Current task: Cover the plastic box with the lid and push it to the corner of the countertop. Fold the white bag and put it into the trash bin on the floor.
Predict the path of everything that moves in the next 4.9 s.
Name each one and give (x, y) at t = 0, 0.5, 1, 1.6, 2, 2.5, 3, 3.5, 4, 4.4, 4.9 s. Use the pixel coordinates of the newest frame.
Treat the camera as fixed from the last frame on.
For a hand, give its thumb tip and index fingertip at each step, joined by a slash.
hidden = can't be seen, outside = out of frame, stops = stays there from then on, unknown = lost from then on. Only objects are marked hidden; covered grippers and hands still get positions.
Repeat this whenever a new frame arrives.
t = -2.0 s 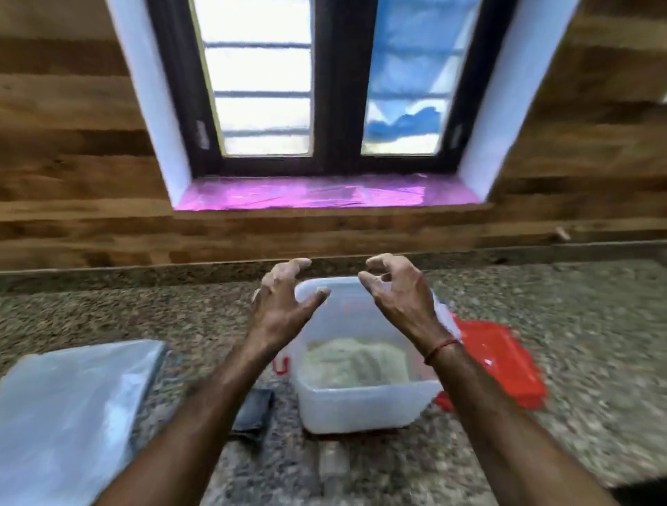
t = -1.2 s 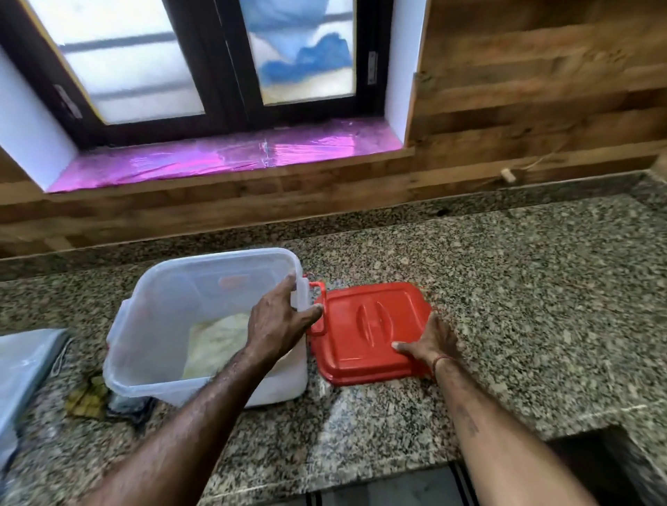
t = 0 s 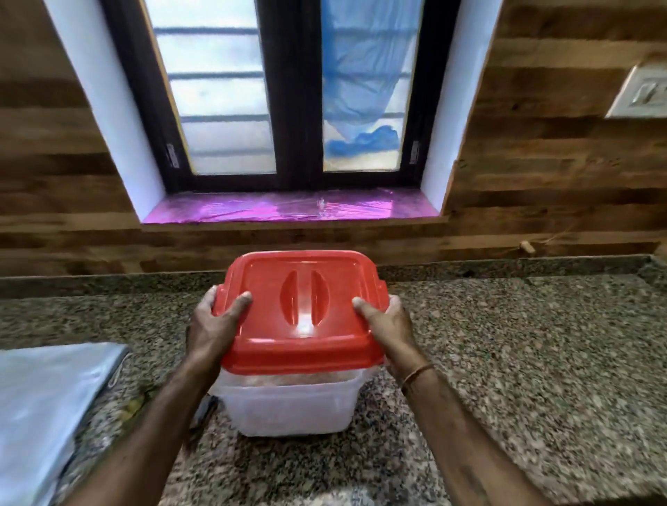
red plastic lid: (303, 307) (295, 329) (299, 329) (298, 329) (298, 328) (315, 304) (326, 267) (328, 262) (349, 242) stops
translucent plastic box: (295, 392) (295, 392) (295, 392) (295, 392) (295, 392) (315, 364) (328, 313) (330, 311) (351, 290) stops
white woven bag: (47, 415) (47, 415) (47, 415) (47, 415) (47, 415) (47, 415) (47, 415) (47, 415) (47, 415) (97, 425) (112, 401)
left hand: (252, 291)/(232, 290) (235, 309)/(216, 315) (240, 311)/(206, 320) (231, 317)/(213, 316) (237, 318)/(205, 310) (270, 294)/(244, 288) (297, 246)/(271, 240) (295, 242)/(267, 242) (122, 345)/(96, 339) outside outside
right hand: (352, 296)/(371, 299) (338, 317)/(358, 325) (336, 314)/(371, 318) (346, 314)/(371, 298) (347, 312)/(364, 319) (358, 285)/(368, 294) (365, 240)/(375, 246) (365, 237)/(380, 239) (161, 346)/(176, 330) (53, 429)/(66, 440) (54, 406)/(57, 411)

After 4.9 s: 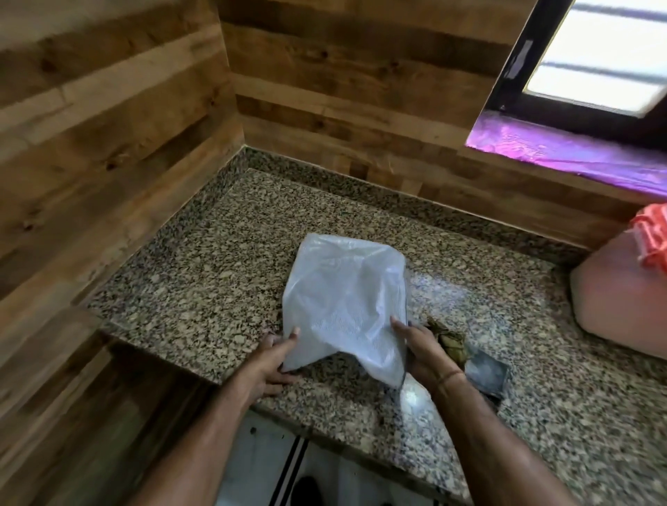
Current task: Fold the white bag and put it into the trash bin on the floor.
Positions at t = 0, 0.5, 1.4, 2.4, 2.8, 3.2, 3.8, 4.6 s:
white woven bag: (346, 303) (331, 311) (326, 368) (339, 379) (338, 373) (341, 364) (321, 296) (329, 342)
left hand: (299, 330)/(296, 345) (271, 362)/(274, 366) (275, 296)/(273, 313) (292, 283)/(295, 296) (283, 265)/(284, 288) (287, 327)/(286, 336) (274, 300)/(267, 310) (303, 348)/(262, 328)
right hand: (388, 321)/(381, 323) (383, 357)/(383, 352) (372, 324)/(390, 334) (385, 286)/(377, 303) (383, 289)/(383, 305) (391, 340)/(393, 350) (385, 301)/(388, 311) (350, 350)/(352, 346)

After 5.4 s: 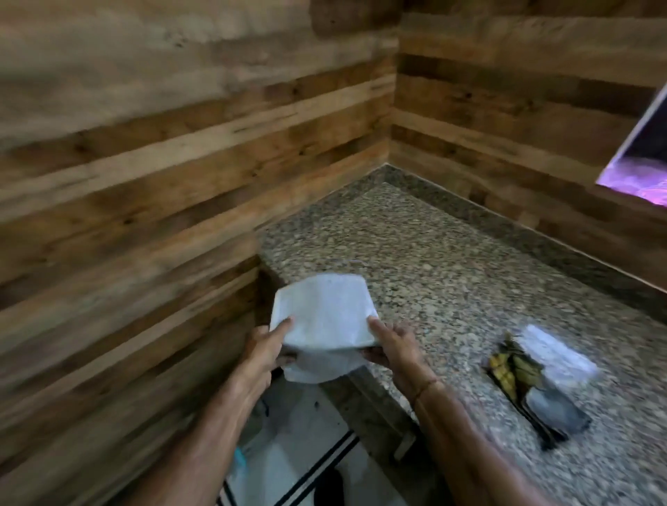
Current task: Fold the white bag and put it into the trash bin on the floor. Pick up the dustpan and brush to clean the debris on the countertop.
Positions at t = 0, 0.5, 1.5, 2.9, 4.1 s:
white woven bag: (323, 321) (173, 438) (164, 481) (196, 410) hidden
blue dustpan: (239, 458) (239, 458) (239, 458) (243, 413) outside
left hand: (294, 316)/(291, 325) (145, 493)/(151, 470) (146, 495)/(145, 502) (192, 430)/(187, 429) (424, 422)/(416, 391)
right hand: (369, 319)/(366, 331) (222, 423)/(218, 421) (216, 465)/(242, 457) (258, 450)/(259, 458) outside

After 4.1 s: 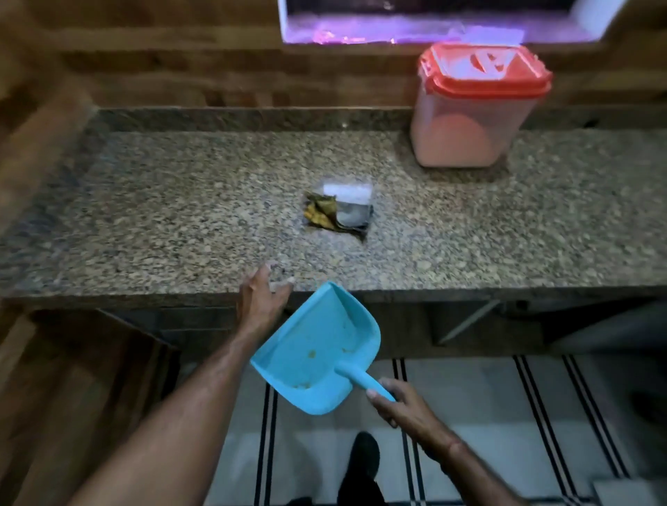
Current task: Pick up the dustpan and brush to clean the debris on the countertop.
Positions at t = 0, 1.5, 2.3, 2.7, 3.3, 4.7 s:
blue dustpan: (318, 349) (366, 350) (360, 350) (391, 340) (430, 331) (477, 334)
yellow and grey checked rag: (338, 214) (333, 257) (332, 261) (294, 242) (352, 250) (511, 229)
left hand: (291, 280)/(274, 268) (334, 242)/(334, 238) (327, 268)/(331, 266) (285, 241)/(280, 243) (364, 251)/(355, 258) (532, 220)/(532, 225)
right hand: (367, 392)/(378, 407) (365, 386)/(365, 404) (359, 384)/(354, 396) (396, 378)/(392, 388) (465, 371)/(464, 376) (516, 341)/(510, 361)

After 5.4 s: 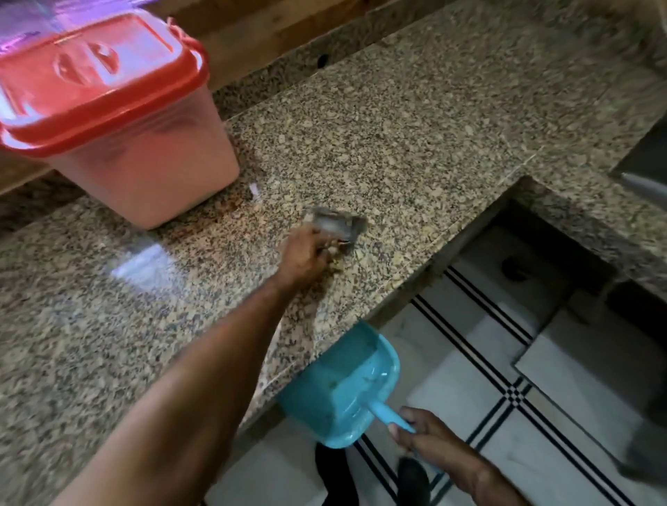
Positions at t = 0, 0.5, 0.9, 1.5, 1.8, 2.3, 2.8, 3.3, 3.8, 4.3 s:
blue dustpan: (341, 386) (362, 415) (353, 429) (335, 483) outside outside outside outside outside outside
yellow and grey checked rag: (336, 232) (225, 358) (290, 329) (306, 426) outside outside outside outside outside outside
left hand: (333, 246)/(338, 239) (216, 367)/(225, 363) (290, 335)/(294, 326) (298, 461)/(310, 457) outside outside outside outside outside outside
right hand: (386, 427)/(392, 433) (424, 458)/(423, 459) (412, 471)/(418, 480) outside outside outside outside outside outside outside

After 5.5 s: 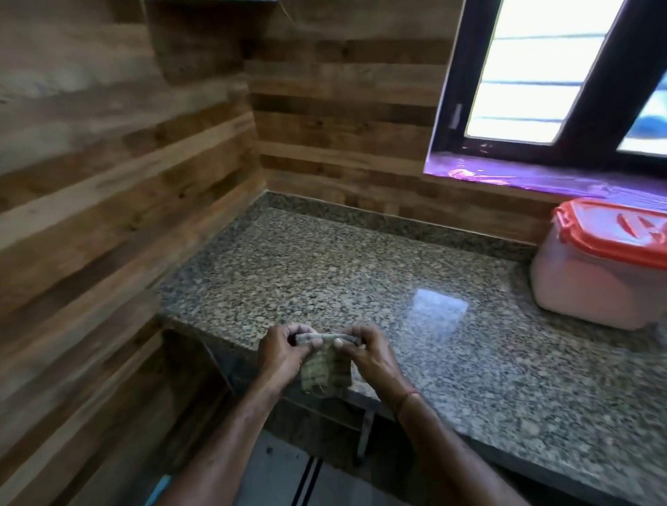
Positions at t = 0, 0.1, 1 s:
yellow and grey checked rag: (326, 362) (347, 347) (354, 352)
left hand: (322, 344)/(317, 340) (339, 329)/(333, 331) (342, 349)/(346, 340)
right hand: (336, 341)/(338, 343) (356, 330)/(356, 336) (369, 351)/(368, 343)

